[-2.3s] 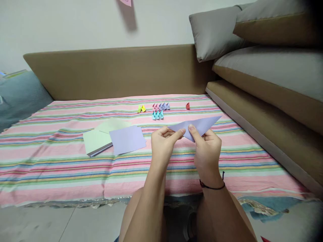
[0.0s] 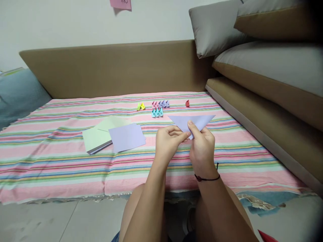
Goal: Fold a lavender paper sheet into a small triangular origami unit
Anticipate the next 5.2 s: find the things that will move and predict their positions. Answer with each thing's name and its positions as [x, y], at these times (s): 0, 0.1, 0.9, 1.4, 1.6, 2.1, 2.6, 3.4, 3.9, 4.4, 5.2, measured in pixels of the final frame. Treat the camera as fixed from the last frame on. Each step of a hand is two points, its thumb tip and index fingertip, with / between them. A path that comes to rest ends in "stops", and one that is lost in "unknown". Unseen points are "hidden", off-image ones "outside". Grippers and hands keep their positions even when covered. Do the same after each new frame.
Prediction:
folded lavender origami paper: [192, 124] [192, 124] [179, 138] [176, 137] [176, 137] [177, 137] [180, 136] [178, 134] [179, 129] [176, 125] [185, 126]
left hand: [195, 134]/[186, 136] [196, 136]/[187, 137] [174, 130]/[180, 122] [171, 132]/[175, 123] [170, 131]/[176, 129] [177, 131]/[180, 133] [167, 129]/[172, 130] [180, 128]/[177, 129] [178, 123]/[176, 124] [173, 120]/[172, 117] [185, 134]/[182, 130]
right hand: [189, 121]/[189, 120] [190, 121]/[189, 121] [187, 129]/[188, 114] [196, 131]/[194, 134] [205, 128]/[201, 127] [185, 132]/[183, 133] [195, 129]/[192, 131] [186, 130]/[187, 124] [181, 133]/[183, 129] [190, 129]/[179, 131] [189, 125]/[190, 128]

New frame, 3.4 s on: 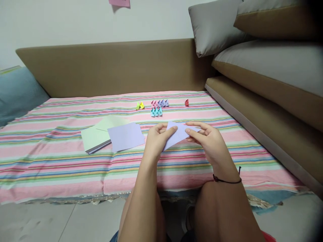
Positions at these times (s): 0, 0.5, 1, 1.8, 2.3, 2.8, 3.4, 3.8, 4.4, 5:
folded lavender origami paper: [177, 133] [178, 128] [174, 124] [184, 125] [175, 130] [175, 132] [178, 131] [179, 132] stops
left hand: [179, 127]/[176, 128] [177, 123]/[175, 124] [172, 120]/[171, 116] [184, 134]/[181, 130] [173, 123]/[171, 132] [170, 122]/[170, 128] [174, 125]/[171, 122] [175, 127]/[174, 124] stops
right hand: [185, 129]/[186, 123] [180, 132]/[182, 128] [189, 129]/[178, 130] [188, 124]/[189, 127] [180, 129]/[180, 130] [178, 133]/[179, 134] [180, 134]/[179, 132] [182, 133]/[182, 131] [187, 130]/[184, 130] [192, 125]/[185, 130]

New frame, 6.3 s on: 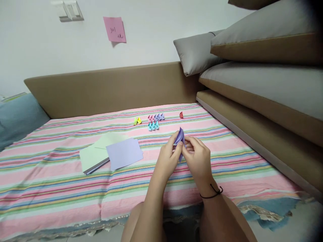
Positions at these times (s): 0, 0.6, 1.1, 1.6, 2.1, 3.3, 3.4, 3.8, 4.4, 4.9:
folded lavender origami paper: [180, 140] [181, 149] [178, 150] [175, 152] [176, 155] [176, 152] [177, 152] [176, 153] [177, 155] [176, 158]
left hand: [182, 143]/[182, 131] [174, 149]/[181, 137] [175, 142]/[173, 138] [178, 144]/[172, 140] [176, 142]/[174, 143] [178, 142]/[178, 142] [176, 142]/[177, 142] [177, 142]/[178, 143] [176, 141]/[178, 143] [179, 143]/[168, 138]

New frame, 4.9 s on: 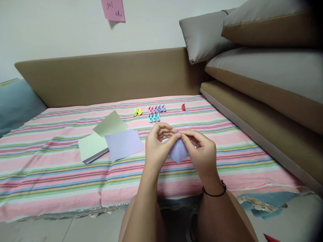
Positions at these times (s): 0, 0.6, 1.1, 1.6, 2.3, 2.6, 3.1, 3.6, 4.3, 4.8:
folded lavender origami paper: [178, 150] [179, 152] [177, 144] [173, 137] [174, 132] [174, 133] [176, 134] [175, 134] [175, 145] [176, 147]
left hand: [182, 134]/[171, 129] [181, 133]/[170, 129] [163, 124]/[162, 124] [165, 127]/[162, 129] [174, 133]/[169, 131] [175, 135]/[171, 132] [175, 137]/[173, 134] [174, 137]/[171, 133] [176, 138]/[176, 139] [175, 139]/[174, 142]
right hand: [182, 136]/[179, 135] [177, 139]/[183, 127] [176, 142]/[181, 128] [176, 139]/[180, 131] [182, 133]/[185, 128] [182, 133]/[184, 133] [191, 130]/[184, 135] [187, 132]/[185, 130] [178, 141]/[176, 131] [182, 143]/[180, 140]

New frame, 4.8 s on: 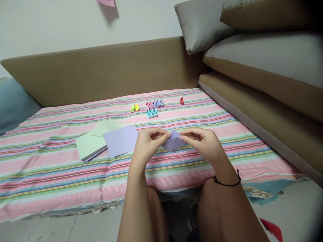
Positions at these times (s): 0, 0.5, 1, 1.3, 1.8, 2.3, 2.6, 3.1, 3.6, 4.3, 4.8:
folded lavender origami paper: [174, 141] [175, 148] [176, 155] [175, 134] [180, 131] [179, 134] [178, 131] [174, 129] [172, 128] [180, 139] [174, 130]
left hand: [172, 134]/[172, 137] [176, 141]/[175, 142] [177, 144]/[178, 145] [167, 124]/[166, 125] [169, 124]/[170, 124] [178, 129]/[173, 127] [173, 124]/[169, 127] [169, 123]/[165, 125] [165, 122]/[161, 126] [179, 131]/[173, 134] [168, 123]/[164, 127]
right hand: [180, 137]/[178, 135] [181, 141]/[180, 142] [179, 146]/[179, 147] [183, 130]/[181, 121] [178, 131]/[177, 129] [176, 133]/[176, 130] [177, 132]/[177, 128] [179, 129]/[179, 128] [186, 124]/[179, 122] [185, 126]/[180, 129] [184, 123]/[174, 129]

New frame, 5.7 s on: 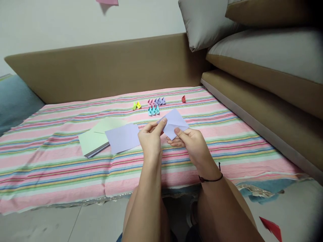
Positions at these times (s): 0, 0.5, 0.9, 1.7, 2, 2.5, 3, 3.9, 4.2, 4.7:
folded lavender origami paper: [174, 124] [174, 118] [181, 134] [180, 143] [183, 141] [182, 137] [181, 135] [179, 136] stops
left hand: [166, 119]/[163, 123] [167, 119]/[163, 121] [181, 129]/[176, 125] [179, 127]/[177, 132] [181, 129]/[179, 129] [180, 126]/[176, 127] [180, 127]/[177, 128] [180, 126]/[181, 128] stops
right hand: [173, 127]/[171, 136] [175, 126]/[177, 133] [184, 127]/[180, 127] [179, 132]/[176, 134] [181, 130]/[179, 132] [182, 126]/[180, 128] stops

